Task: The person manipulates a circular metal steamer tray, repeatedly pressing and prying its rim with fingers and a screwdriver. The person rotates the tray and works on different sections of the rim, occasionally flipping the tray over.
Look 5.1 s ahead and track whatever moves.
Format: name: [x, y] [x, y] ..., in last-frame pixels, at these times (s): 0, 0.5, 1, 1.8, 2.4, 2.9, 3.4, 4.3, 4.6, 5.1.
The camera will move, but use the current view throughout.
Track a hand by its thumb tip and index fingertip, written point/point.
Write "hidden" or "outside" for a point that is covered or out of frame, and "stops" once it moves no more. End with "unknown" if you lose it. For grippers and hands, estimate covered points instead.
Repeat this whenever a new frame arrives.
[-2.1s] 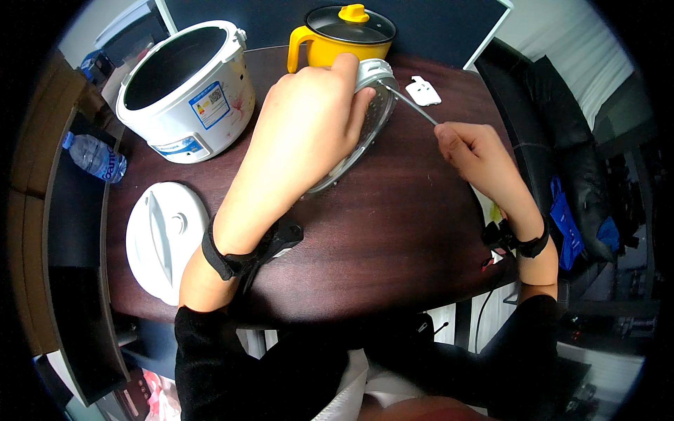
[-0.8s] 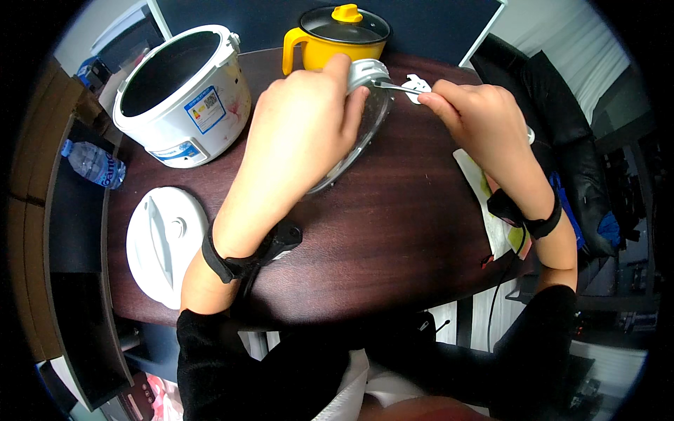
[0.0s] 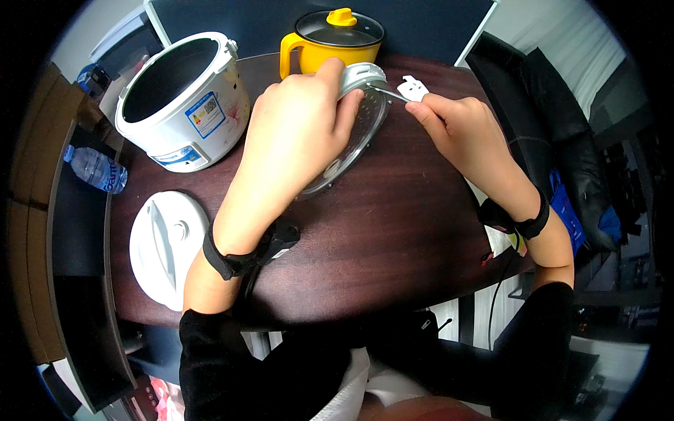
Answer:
gray-handled screwdriver: [437, 119] [440, 120] [431, 130] [445, 113] [433, 133] [416, 150] [431, 136] [428, 138] [439, 98] [423, 109]
left hand: [356, 92]/[332, 84] [361, 95]/[336, 87] [361, 96]/[336, 90] [360, 95]/[336, 87] [362, 99]/[338, 87] [358, 98]/[331, 93] [361, 98]/[335, 93] [356, 103]/[332, 86] [355, 98]/[316, 86] [347, 94]/[309, 87]
right hand: [409, 109]/[433, 124] [411, 112]/[436, 124] [401, 113]/[427, 138] [408, 108]/[437, 117] [404, 110]/[436, 145] [393, 108]/[423, 152] [399, 114]/[416, 142] [400, 113]/[426, 151] [409, 81]/[407, 88] [387, 114]/[383, 100]

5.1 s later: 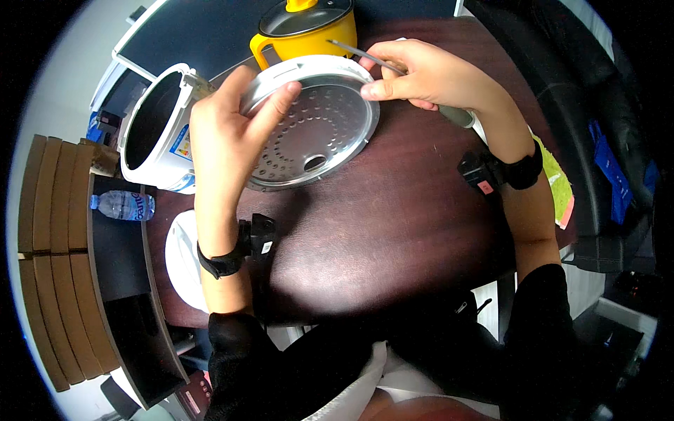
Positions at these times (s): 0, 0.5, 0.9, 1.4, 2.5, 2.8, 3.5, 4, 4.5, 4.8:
round perforated metal tray with white rim: [310, 123] [303, 112] [322, 111] [312, 114] [312, 112] [302, 110] [306, 111] [302, 109] [310, 112] [296, 111]
gray-handled screwdriver: [405, 76] [401, 66] [409, 67] [399, 75] [401, 97] [380, 110] [392, 95] [372, 118] [399, 97] [378, 105]
left hand: [299, 90]/[264, 95] [279, 91]/[257, 82] [311, 106]/[285, 87] [314, 93]/[285, 84] [311, 87]/[279, 88] [299, 82]/[269, 88] [302, 84]/[271, 82] [295, 81]/[266, 85] [309, 90]/[284, 62] [296, 88]/[272, 65]
right hand: [361, 94]/[361, 76] [355, 82]/[355, 65] [356, 85]/[350, 53] [354, 79]/[371, 81] [359, 85]/[390, 101] [339, 85]/[372, 125] [353, 86]/[380, 97] [333, 81]/[368, 122] [359, 89]/[390, 100] [333, 89]/[374, 118]

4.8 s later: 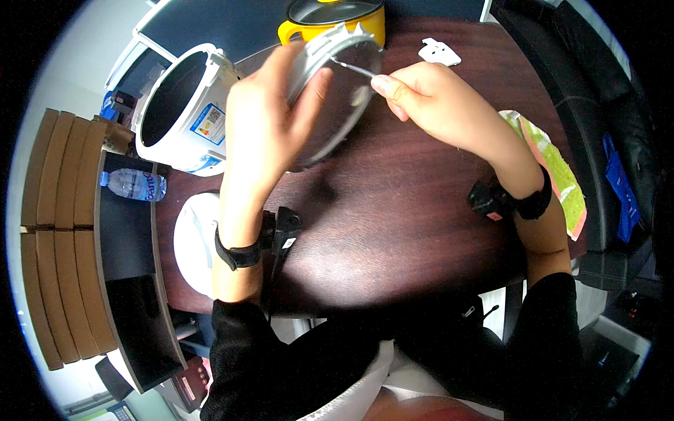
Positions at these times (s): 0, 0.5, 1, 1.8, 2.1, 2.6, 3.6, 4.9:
round perforated metal tray with white rim: [329, 97] [338, 99] [343, 102] [344, 105] [332, 102] [324, 83] [322, 73] [323, 77]
gray-handled screwdriver: [411, 99] [418, 97] [418, 102] [431, 115] [414, 113] [392, 121] stops
left hand: [331, 74]/[307, 49] [333, 71]/[312, 41] [333, 75]/[316, 51] [347, 87]/[327, 56] [327, 77]/[305, 49] [318, 69]/[293, 34] stops
right hand: [368, 79]/[406, 112] [377, 81]/[410, 103] [380, 89]/[402, 105] [392, 97]/[421, 118] [368, 90]/[408, 130] [360, 90]/[395, 147] [364, 83]/[404, 140] [359, 85]/[403, 137]

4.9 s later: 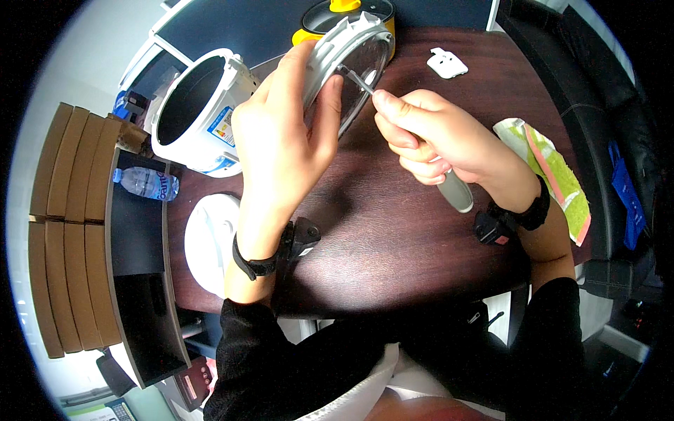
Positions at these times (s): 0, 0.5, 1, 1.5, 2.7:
round perforated metal tray with white rim: [339, 84] [338, 96] [345, 91] [347, 98] [346, 103]
gray-handled screwdriver: [404, 125] [420, 117] [409, 127] [413, 122] [411, 130]
right hand: [372, 93]/[413, 142] [377, 95]/[404, 120] [375, 98]/[419, 149] [375, 99]/[409, 144] [376, 92]/[418, 147]

